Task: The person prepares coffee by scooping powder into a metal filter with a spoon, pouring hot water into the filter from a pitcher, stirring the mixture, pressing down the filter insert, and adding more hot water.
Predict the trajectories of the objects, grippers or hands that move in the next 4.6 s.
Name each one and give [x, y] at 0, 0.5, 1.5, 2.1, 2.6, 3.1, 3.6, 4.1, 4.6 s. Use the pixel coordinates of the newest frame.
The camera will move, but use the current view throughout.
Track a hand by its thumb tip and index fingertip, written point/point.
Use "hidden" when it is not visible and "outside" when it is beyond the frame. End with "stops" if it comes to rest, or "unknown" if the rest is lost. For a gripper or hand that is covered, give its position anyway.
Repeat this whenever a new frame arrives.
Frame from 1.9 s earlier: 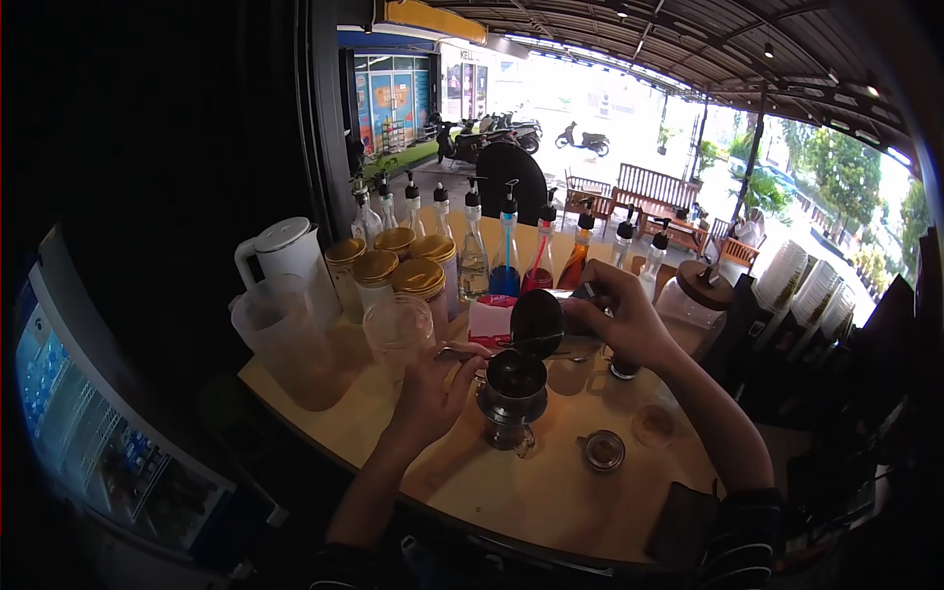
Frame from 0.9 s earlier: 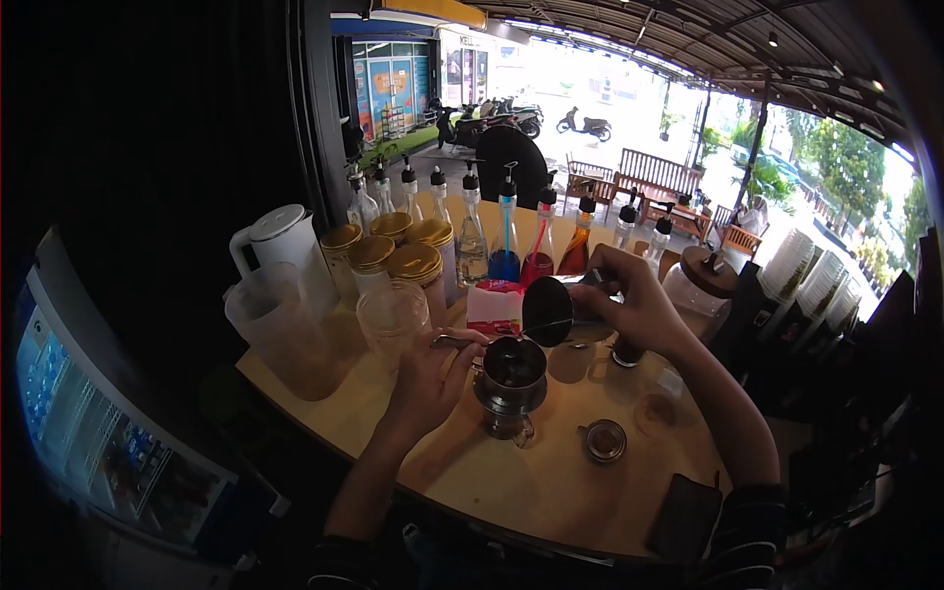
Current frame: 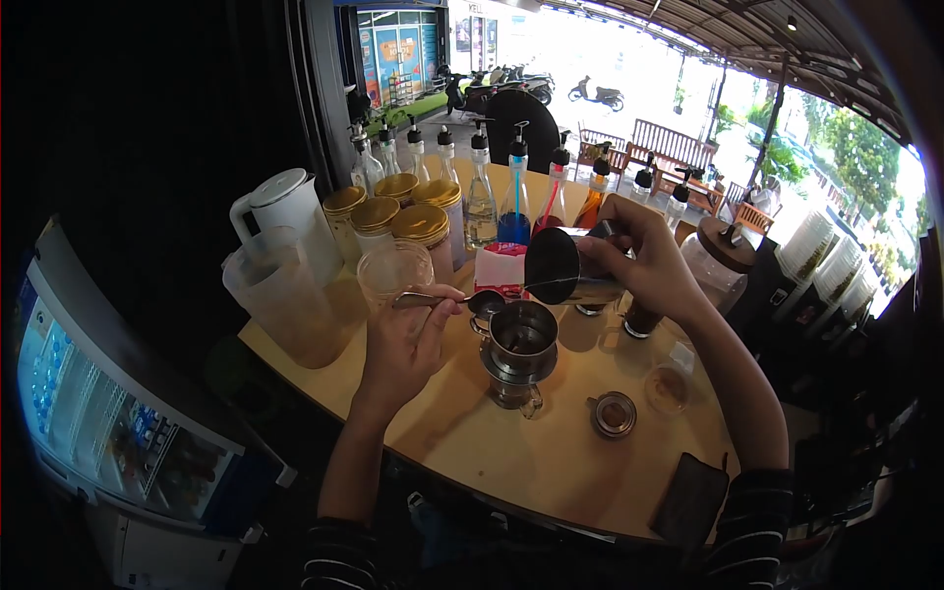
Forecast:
small steel pitcher: [574, 267] [570, 265] [593, 329] [574, 338] [575, 346] [576, 358] stops
metal spoon: [454, 301] [448, 301] [468, 315] [485, 312] [519, 334] [550, 354] [547, 348] [542, 351] [554, 347]
left hand: [448, 303]/[457, 300] [443, 302]/[450, 297] [474, 322]/[480, 310] [490, 316]/[490, 306] [535, 354]/[537, 334] [529, 371]/[511, 298] [530, 373]/[511, 298] [532, 371]/[505, 303] [542, 372]/[513, 300]
right hand: [583, 243]/[601, 242] [578, 240]/[591, 237] [621, 301]/[632, 306] [603, 330]/[603, 332] [546, 356]/[538, 324] [560, 375]/[554, 353] [560, 361]/[552, 341] [561, 376]/[546, 357] [572, 377]/[558, 359]

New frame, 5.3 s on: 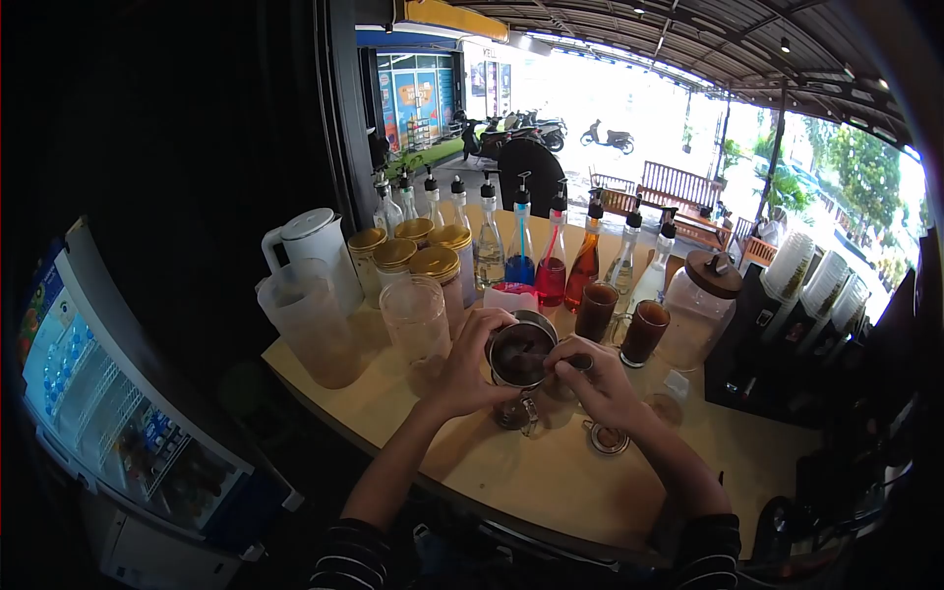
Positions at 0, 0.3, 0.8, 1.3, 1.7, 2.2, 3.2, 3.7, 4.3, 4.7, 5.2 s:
small steel pitcher: [562, 383] [562, 383] [562, 383] [562, 383] [562, 383] [562, 383] [562, 383] [569, 362] [585, 317] [576, 313] [571, 300]
metal spoon: [543, 358] [545, 364] [557, 349] [562, 352] [580, 350] [632, 396] [578, 459] stops
metal coffee filter: [521, 351] [519, 353] [516, 355] [517, 353] [521, 354] [517, 337] [505, 338] [501, 324] [514, 322] stops
left hand: [525, 387]/[513, 321] [513, 387]/[512, 327] [515, 388]/[502, 326] [518, 389]/[513, 321] [525, 388]/[514, 319] [519, 367]/[507, 308] [519, 372]/[500, 310] [513, 365]/[497, 296] [521, 358]/[515, 298] [522, 361]/[517, 302] [520, 359]/[510, 300]
right hand: [557, 365]/[550, 362] [563, 362]/[552, 363] [562, 357]/[555, 350] [570, 362]/[560, 357] [585, 355]/[575, 352] [656, 389]/[652, 390] [594, 421]/[595, 404] [595, 361]/[594, 366] [618, 315]/[634, 319] [598, 308]/[614, 307] [587, 292]/[609, 295]

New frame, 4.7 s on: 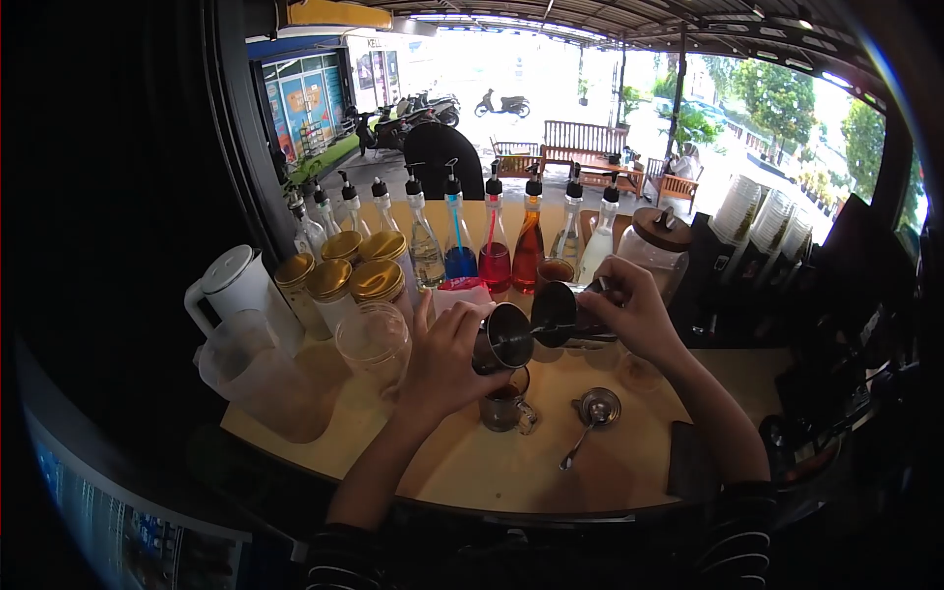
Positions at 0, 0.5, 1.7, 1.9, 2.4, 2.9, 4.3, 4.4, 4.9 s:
small steel pitcher: [571, 314] [565, 303] [542, 280] [545, 282] [556, 286] [538, 299] [567, 359] [562, 358] [565, 365]
metal coffee filter: [501, 338] [499, 335] [493, 340] [492, 341] [495, 341] [501, 347] [500, 357] [502, 362] [495, 366]
left hand: [511, 369]/[492, 310] [508, 367]/[483, 309] [509, 373]/[473, 313] [507, 373]/[472, 314] [508, 374]/[476, 314] [514, 372]/[483, 317] [517, 380]/[475, 330] [521, 384]/[476, 334] [503, 398]/[434, 343]
right hand: [580, 298]/[596, 293] [568, 285]/[591, 283] [539, 260]/[558, 254] [544, 261]/[563, 254] [555, 264]/[568, 258] [538, 278]/[564, 272] [591, 341]/[597, 347] [589, 345]/[593, 352] [578, 335]/[585, 315]

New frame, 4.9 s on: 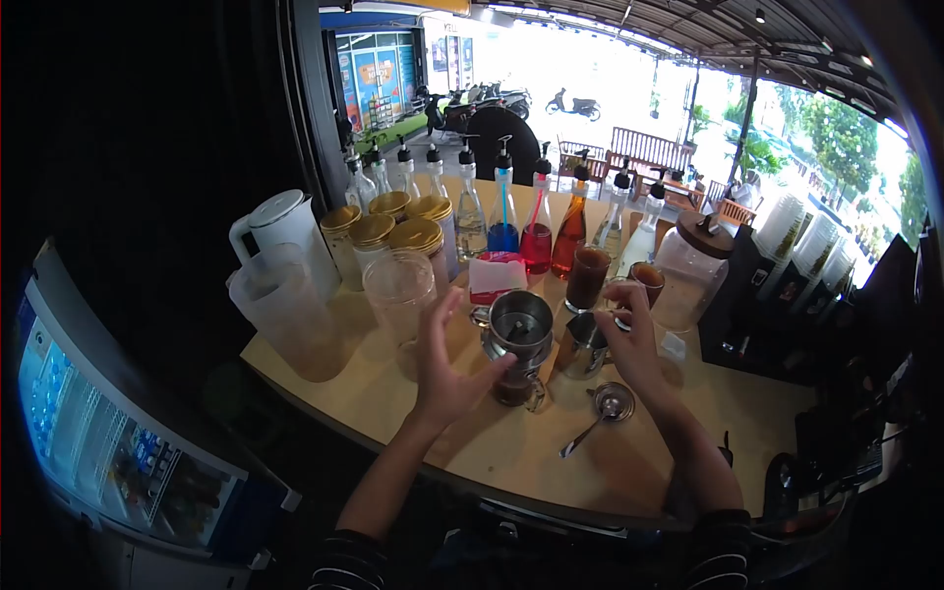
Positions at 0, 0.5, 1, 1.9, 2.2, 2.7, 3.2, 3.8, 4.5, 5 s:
clear plastic powder jar: [406, 310] [418, 306] [437, 327] [444, 337] [443, 335] [435, 330] [427, 322] [413, 319] [401, 313] [399, 312]
translucent plastic spoon: hidden hidden hidden hidden hidden [391, 345] [385, 334] [416, 289] [575, 308] [561, 293]
left hand: [512, 360]/[454, 291] [428, 364]/[390, 313] [419, 368]/[383, 313] [419, 369]/[388, 312] [419, 368]/[388, 312] [417, 367]/[386, 312] [415, 365]/[378, 311] [423, 372]/[386, 323] [428, 366]/[396, 319] [428, 365]/[395, 321]
right hand: [600, 315]/[610, 296] [394, 276]/[392, 278] [431, 342]/[428, 337] [416, 347]/[408, 337] [423, 350]/[413, 338] [414, 334]/[412, 330] [415, 324]/[415, 319] [444, 296]/[454, 286] [607, 328]/[605, 318] [593, 313]/[591, 306]

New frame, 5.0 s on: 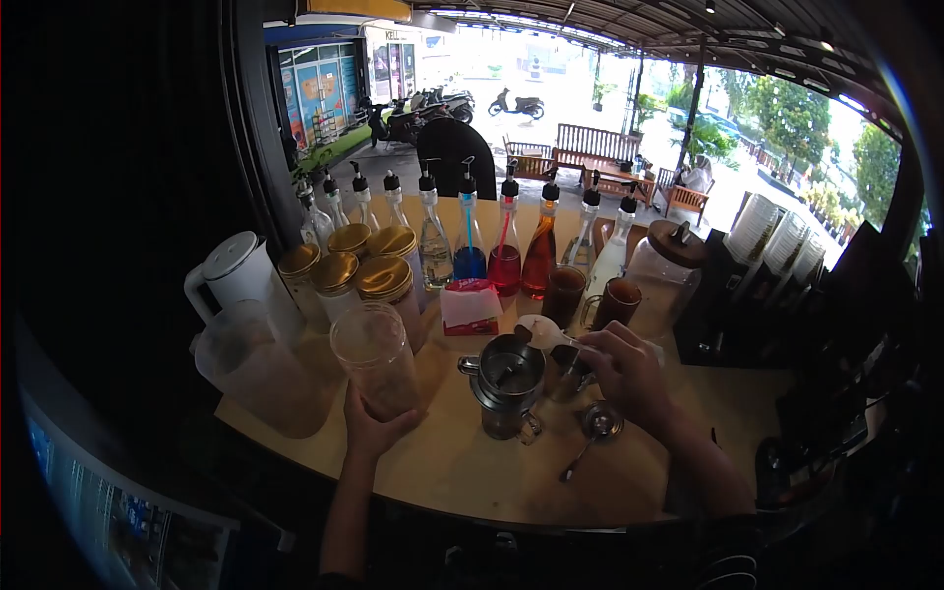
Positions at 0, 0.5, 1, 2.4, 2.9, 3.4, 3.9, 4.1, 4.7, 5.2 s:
small steel pitcher: [568, 372] [568, 372] [568, 372] [568, 372] [568, 372] [568, 372] [574, 368] [580, 364] [584, 331] [563, 330]
translucent plastic spoon: [552, 335] [551, 338] [552, 361] hidden hidden hidden hidden hidden hidden hidden
left hand: [416, 413]/[374, 369] [416, 413]/[372, 370] [415, 410]/[374, 369] [412, 414]/[364, 368] [409, 413]/[351, 369] [512, 403]/[465, 335] [518, 407]/[485, 341] [518, 413]/[486, 344] [519, 412]/[488, 352] unknown
right hand: [587, 353]/[583, 345] [584, 359]/[579, 346] [589, 387]/[583, 368] [410, 329]/[379, 316] [507, 344]/[498, 323] [616, 372]/[617, 348] [597, 353]/[595, 360] [601, 336]/[607, 346] [606, 299]/[617, 303] [569, 297]/[588, 295]

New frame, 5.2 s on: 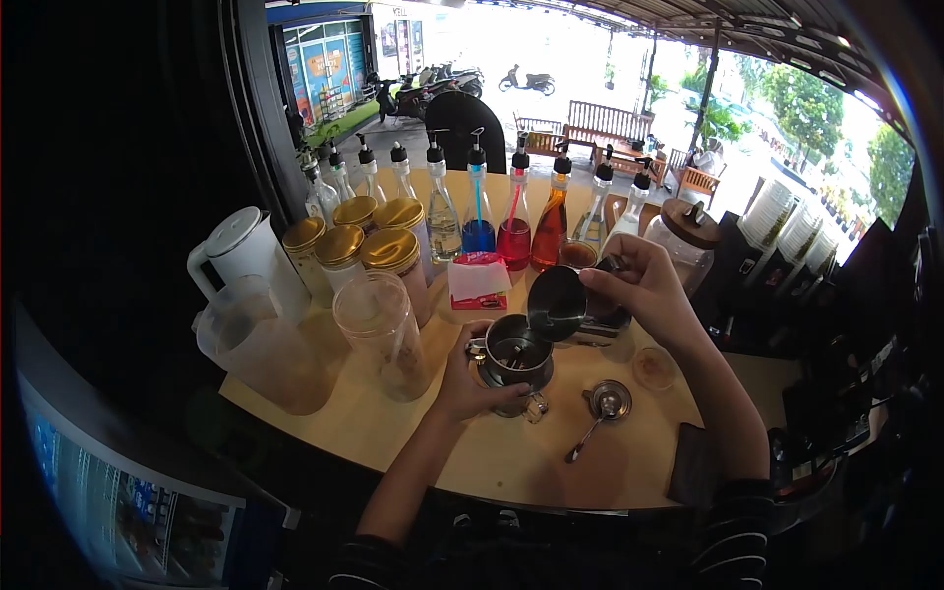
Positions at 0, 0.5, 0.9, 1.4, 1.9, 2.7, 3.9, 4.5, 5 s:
small steel pitcher: [575, 305] [567, 306] [569, 307] [568, 306] [575, 300] [572, 294] [574, 339] [571, 348] [571, 348]
metal spoon: [588, 432] [588, 432] [588, 432] [588, 432] [588, 432] [588, 432] [588, 432] [617, 408] [551, 328]
right hand: [581, 271]/[602, 270] [569, 279]/[590, 276] [568, 282]/[598, 276] [563, 283]/[591, 279] [567, 277]/[592, 273] [567, 269]/[592, 264] [617, 339]/[619, 339] [618, 413]/[619, 409] [582, 319]/[583, 313]

